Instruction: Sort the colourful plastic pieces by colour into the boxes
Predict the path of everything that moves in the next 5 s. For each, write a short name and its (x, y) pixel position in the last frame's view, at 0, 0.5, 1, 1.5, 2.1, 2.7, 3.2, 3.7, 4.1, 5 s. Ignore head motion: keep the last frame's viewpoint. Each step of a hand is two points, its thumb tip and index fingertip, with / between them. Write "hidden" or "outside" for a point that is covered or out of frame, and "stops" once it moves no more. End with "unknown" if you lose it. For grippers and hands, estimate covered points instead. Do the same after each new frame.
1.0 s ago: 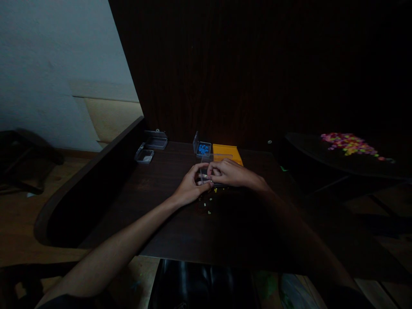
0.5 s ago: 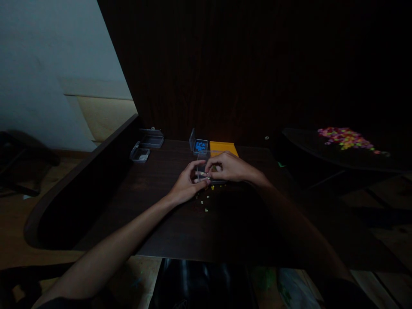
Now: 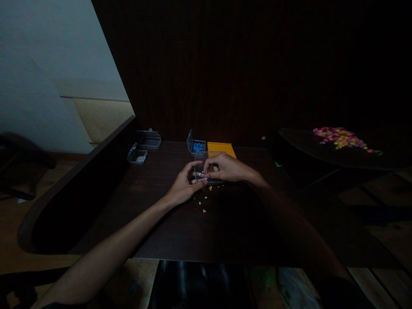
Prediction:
left hand: (210, 183)/(204, 165) (210, 183)/(204, 165) (210, 183)/(204, 166) (210, 183)/(204, 166) (209, 181)/(202, 164) (207, 180)/(201, 163) (203, 176)/(196, 161) stops
right hand: (206, 176)/(204, 175) (206, 177)/(203, 177) (205, 174)/(202, 174) (207, 172)/(202, 170) (207, 172)/(202, 171) (208, 174)/(202, 172) (222, 187)/(218, 187) (217, 189)/(214, 190) (218, 189)/(216, 189) (213, 174)/(210, 174)

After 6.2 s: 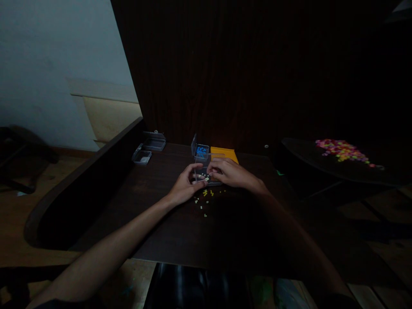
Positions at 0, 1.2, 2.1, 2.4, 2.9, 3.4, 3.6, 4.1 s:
clear hinged box with white pieces: (205, 174) (200, 167) (199, 166) (199, 166) (199, 167) (207, 173) (207, 175) (200, 168)
left hand: (208, 183)/(203, 167) (201, 175)/(195, 161) (200, 173)/(193, 160) (201, 175)/(195, 161) (201, 175)/(194, 161) (208, 183)/(202, 167) (209, 184)/(204, 168) (201, 176)/(195, 162)
right hand: (212, 173)/(208, 174) (216, 187)/(212, 188) (210, 192)/(208, 191) (215, 184)/(212, 184) (215, 184)/(212, 183) (216, 178)/(215, 179) (216, 179)/(215, 181) (209, 197)/(206, 197)

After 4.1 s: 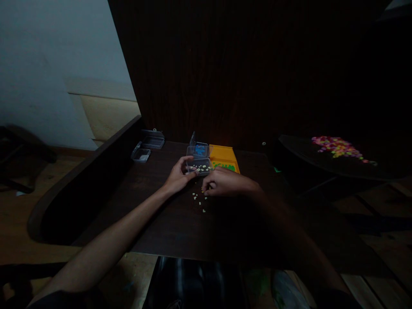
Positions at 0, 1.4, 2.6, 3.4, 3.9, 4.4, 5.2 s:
clear hinged box with white pieces: (198, 165) (202, 168) (204, 168) (210, 175) (205, 170) (207, 170) (210, 177)
left hand: (200, 173)/(194, 159) (207, 180)/(201, 163) (204, 179)/(199, 163) (208, 186)/(206, 168) (204, 180)/(200, 164) (206, 180)/(201, 165) (210, 188)/(207, 170)
right hand: (208, 193)/(204, 194) (203, 174)/(199, 175) (211, 193)/(210, 193) (219, 176)/(216, 178) (208, 214)/(205, 208) (206, 206)/(205, 207) (218, 180)/(217, 180)

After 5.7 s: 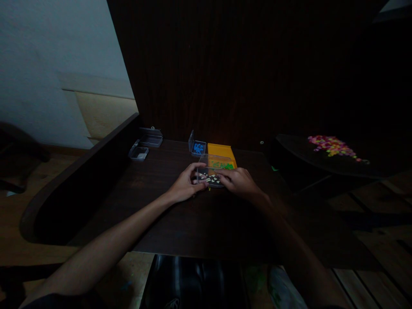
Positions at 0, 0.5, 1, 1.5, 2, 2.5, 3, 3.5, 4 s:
clear hinged box with white pieces: (209, 174) (201, 166) (202, 167) (209, 173) (209, 173) (207, 172) (201, 167) stops
left hand: (209, 185)/(206, 167) (202, 175)/(196, 160) (202, 175)/(197, 160) (208, 184)/(204, 167) (208, 184)/(205, 166) (206, 181)/(202, 165) (203, 176)/(198, 161) stops
right hand: (219, 176)/(215, 174) (197, 197)/(194, 195) (197, 198)/(197, 197) (215, 175)/(217, 176) (215, 176)/(217, 176) (217, 174)/(213, 177) (199, 196)/(196, 195) stops

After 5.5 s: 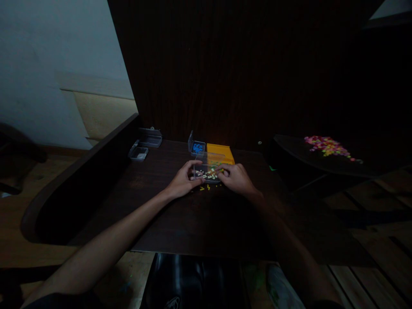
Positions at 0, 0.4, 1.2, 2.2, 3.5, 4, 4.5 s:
clear hinged box with white pieces: (207, 172) (199, 165) (197, 164) (207, 172) stops
left hand: (206, 181)/(202, 165) (201, 174)/(195, 160) (200, 172)/(194, 158) (207, 181)/(202, 166) stops
right hand: (219, 174)/(214, 173) (195, 193)/(192, 190) (202, 175)/(201, 177) (212, 172)/(210, 172) (216, 176)/(212, 175) (216, 178)/(213, 180) (215, 175)/(212, 176)

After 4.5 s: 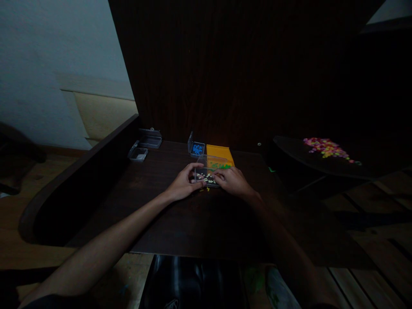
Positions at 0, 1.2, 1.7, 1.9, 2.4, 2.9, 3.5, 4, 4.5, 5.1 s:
clear hinged box with white pieces: (207, 175) (204, 170) (194, 158) (184, 152) (166, 152) (175, 150) (178, 147) stops
small clear box with white label: (138, 154) (138, 154) (138, 154) (138, 154) (138, 154) (138, 154) (138, 154) (138, 154) (139, 152) (160, 147)
left hand: (206, 185)/(204, 168) (201, 178)/(199, 163) (188, 168)/(186, 154) (181, 161)/(175, 149) (168, 157)/(159, 152) (178, 155)/(169, 151) (183, 153)/(173, 149) (180, 155)/(176, 152) (149, 161)/(144, 157) (160, 159)/(158, 157)
right hand: (214, 176)/(211, 177) (223, 167)/(219, 170) (223, 173)/(217, 174) (228, 176)/(219, 175) (224, 179)/(217, 182) (220, 181)/(213, 183) (219, 181)/(214, 185) (219, 182)/(217, 189) (221, 180)/(216, 185) (219, 187)/(216, 186)

